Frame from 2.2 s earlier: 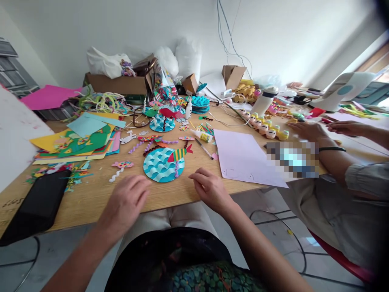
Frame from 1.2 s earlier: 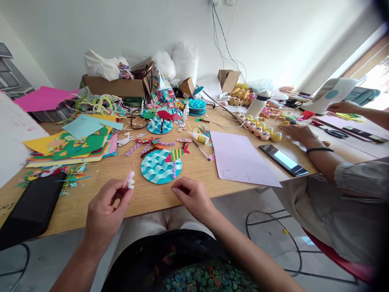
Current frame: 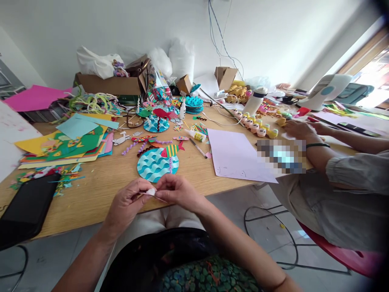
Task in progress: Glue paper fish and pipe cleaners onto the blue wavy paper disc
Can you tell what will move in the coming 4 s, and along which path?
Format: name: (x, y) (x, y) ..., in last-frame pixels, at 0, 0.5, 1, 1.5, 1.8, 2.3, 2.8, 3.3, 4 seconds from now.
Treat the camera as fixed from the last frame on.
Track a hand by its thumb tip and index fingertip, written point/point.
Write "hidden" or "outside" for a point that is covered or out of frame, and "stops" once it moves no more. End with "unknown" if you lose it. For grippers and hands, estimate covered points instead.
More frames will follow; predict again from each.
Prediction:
pink spotted paper fish on white pipe cleaner: (149, 193) (144, 172) (144, 169) (152, 170) (153, 168) (148, 171) (148, 171) (148, 171) (147, 168)
left hand: (152, 193)/(153, 194) (154, 178)/(152, 179) (149, 179)/(147, 178) (153, 176)/(153, 176) (144, 181)/(147, 179) (137, 192)/(149, 183) (138, 191)/(152, 182) stops
right hand: (157, 190)/(160, 187) (167, 160)/(174, 162) (167, 178)/(166, 179) (149, 176)/(151, 175) (150, 173)/(154, 176) (149, 174)/(158, 178) (149, 175)/(158, 179) (150, 175)/(159, 179) (180, 161)/(181, 163)

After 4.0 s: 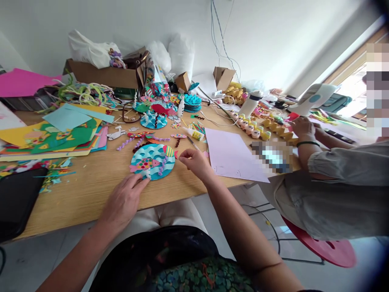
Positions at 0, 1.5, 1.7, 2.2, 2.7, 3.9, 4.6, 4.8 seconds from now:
striped red paper fish on purple pipe cleaner: (170, 152) (160, 149) (158, 152) (160, 158) (157, 156) (161, 158) stops
left hand: (136, 189)/(150, 180) (137, 189)/(150, 179) (136, 189)/(150, 180) (137, 188)/(149, 180) (139, 188)/(149, 180) (141, 187)/(149, 179) (147, 195)/(161, 184) (147, 194)/(162, 184)
right hand: (179, 159)/(179, 161) (163, 176)/(161, 176) (163, 177)/(161, 180) (162, 181)/(162, 184) (160, 182)/(160, 184) (164, 180)/(163, 183) stops

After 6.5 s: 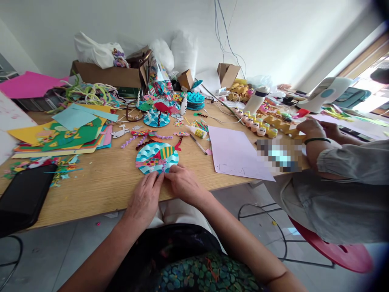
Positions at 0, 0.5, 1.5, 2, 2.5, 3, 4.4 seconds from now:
striped red paper fish on purple pipe cleaner: (167, 152) (161, 150) (177, 161) (174, 161) (168, 162) (169, 161) (169, 159)
right hand: (168, 178)/(165, 180) (172, 168)/(167, 166) (165, 168)/(167, 174) (168, 168)/(168, 175) (165, 170)/(164, 170) (165, 171)/(164, 172) (166, 171)/(165, 173)

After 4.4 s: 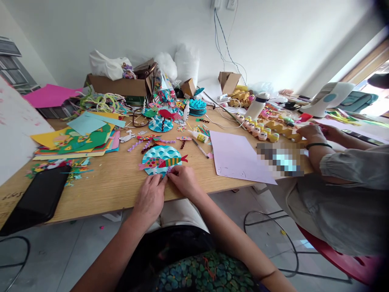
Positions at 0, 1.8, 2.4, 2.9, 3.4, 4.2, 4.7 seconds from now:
pink spotted paper fish on white pipe cleaner: (153, 164) hidden (157, 171) (152, 166) stops
right hand: (169, 173)/(168, 176) (145, 171)/(145, 173) (165, 158)/(162, 156) (179, 156)/(175, 159) (183, 158)/(182, 161) (177, 155)/(173, 156) (199, 162)/(197, 164)

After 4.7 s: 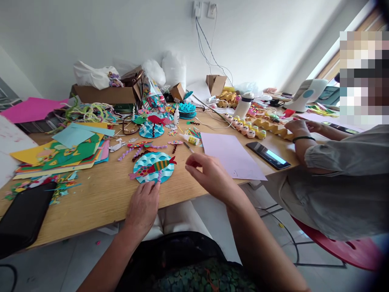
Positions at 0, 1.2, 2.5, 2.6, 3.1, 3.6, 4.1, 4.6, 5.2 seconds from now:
pink spotted paper fish on white pipe cleaner: (143, 172) (144, 172) (151, 174) (150, 173) (155, 175) (152, 174) (150, 173) (149, 174) (146, 173)
right hand: (188, 167)/(186, 168) (176, 178)/(173, 181) (173, 175)/(165, 176) (173, 175)/(165, 176) (169, 175)/(163, 174) (170, 177)/(164, 177) (172, 175)/(167, 177) (170, 180)/(163, 183) (168, 182)/(159, 182)

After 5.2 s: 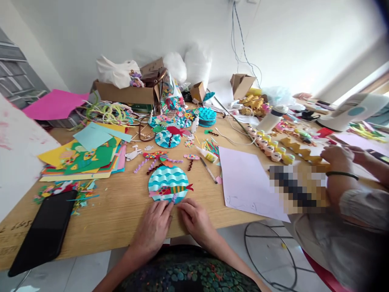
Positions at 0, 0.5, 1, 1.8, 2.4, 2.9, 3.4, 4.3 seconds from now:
pink spotted paper fish on white pipe cleaner: (160, 192) (160, 192) (160, 192) (158, 196) stops
striped red paper fish on purple pipe cleaner: (177, 190) (177, 190) (175, 192) (167, 194) (178, 191) (169, 194) (177, 191) (177, 191)
left hand: (168, 214)/(175, 203) (170, 213)/(175, 203) (169, 214)/(175, 203) (171, 218)/(172, 212) (172, 219)/(174, 205) stops
right hand: (183, 210)/(174, 208) (184, 208)/(175, 205) (179, 208)/(172, 208) (169, 198)/(167, 194) (180, 190)/(179, 192) (172, 193)/(173, 195) (190, 218)/(185, 221) (180, 209)/(173, 207)

